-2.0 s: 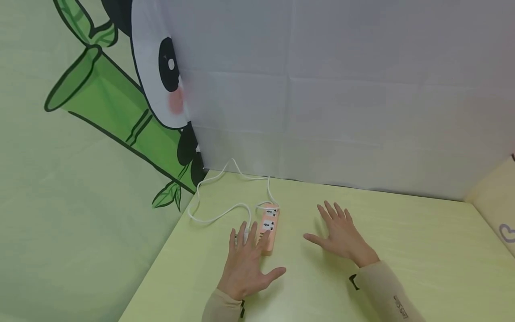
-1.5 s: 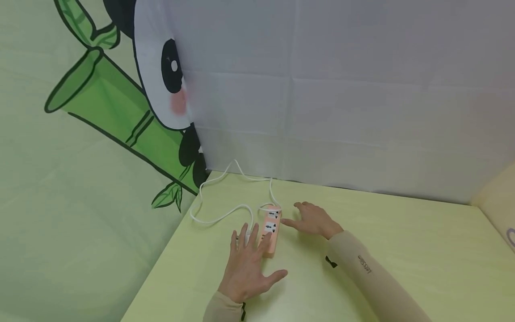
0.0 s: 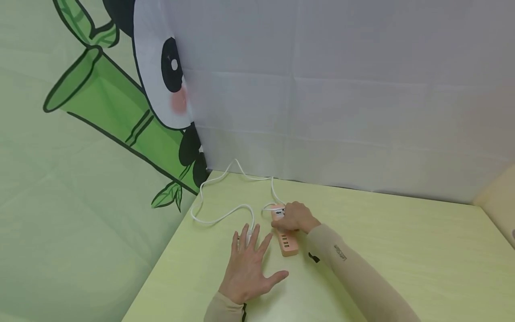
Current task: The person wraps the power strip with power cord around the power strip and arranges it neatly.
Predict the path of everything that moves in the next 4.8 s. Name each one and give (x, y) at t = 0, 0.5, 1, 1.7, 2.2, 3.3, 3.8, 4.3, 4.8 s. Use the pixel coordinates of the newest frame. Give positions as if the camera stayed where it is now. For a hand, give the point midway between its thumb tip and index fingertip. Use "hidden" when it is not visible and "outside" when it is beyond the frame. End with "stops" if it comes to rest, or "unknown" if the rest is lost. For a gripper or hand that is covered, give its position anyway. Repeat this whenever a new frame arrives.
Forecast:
pink power strip with white cord: (285, 233) (303, 236) (335, 244) (364, 248) (382, 249) (389, 242) (386, 244) (372, 239) (373, 237)
left hand: (272, 252) (269, 256) (269, 259) stops
right hand: (273, 222) (293, 230) (326, 238) (357, 249) (372, 247) (378, 236) (367, 238) (366, 243) (369, 242)

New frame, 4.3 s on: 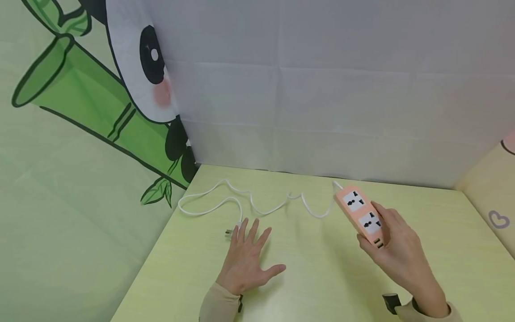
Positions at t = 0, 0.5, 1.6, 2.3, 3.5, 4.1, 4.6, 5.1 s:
pink power strip with white cord: (364, 216) (365, 213) (359, 214) (371, 207) (362, 224) (369, 218) (388, 189) (393, 176)
right hand: (357, 220) (361, 219) (363, 224) (374, 219) (364, 236) (372, 231) (387, 204) (393, 190)

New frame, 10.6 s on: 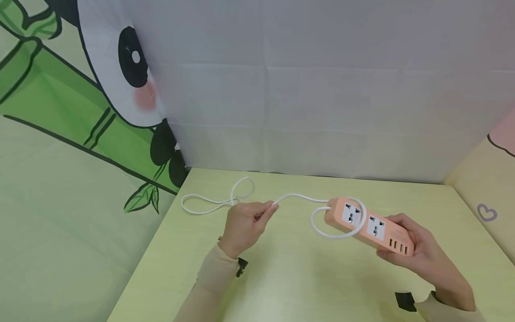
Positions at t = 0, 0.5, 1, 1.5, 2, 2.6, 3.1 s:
pink power strip with white cord: (372, 226) (375, 211) (372, 204) (370, 199) (367, 200) (362, 205) (365, 208)
left hand: (270, 207) (283, 219) (287, 227) (288, 232) (289, 239) (283, 249) (287, 252)
right hand: (372, 240) (372, 225) (369, 219) (368, 212) (365, 213) (361, 217) (363, 220)

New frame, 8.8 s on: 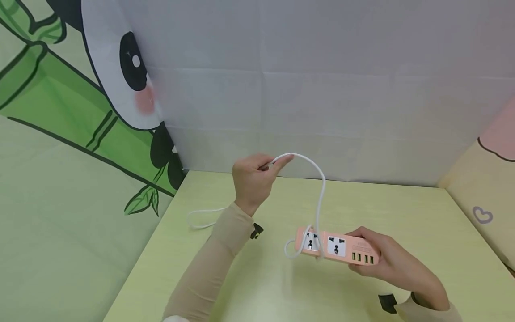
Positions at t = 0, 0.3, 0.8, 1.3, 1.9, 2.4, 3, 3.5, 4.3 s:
pink power strip with white cord: (336, 246) (338, 249) (346, 240) (352, 231) (357, 217) (359, 214) (366, 213) (371, 211) (366, 208)
left hand: (278, 165) (283, 175) (285, 213) (279, 243) (281, 257) (280, 253) (265, 250) (255, 242) (257, 237)
right hand: (339, 252) (341, 254) (346, 248) (352, 241) (355, 231) (355, 227) (362, 226) (367, 226) (363, 220)

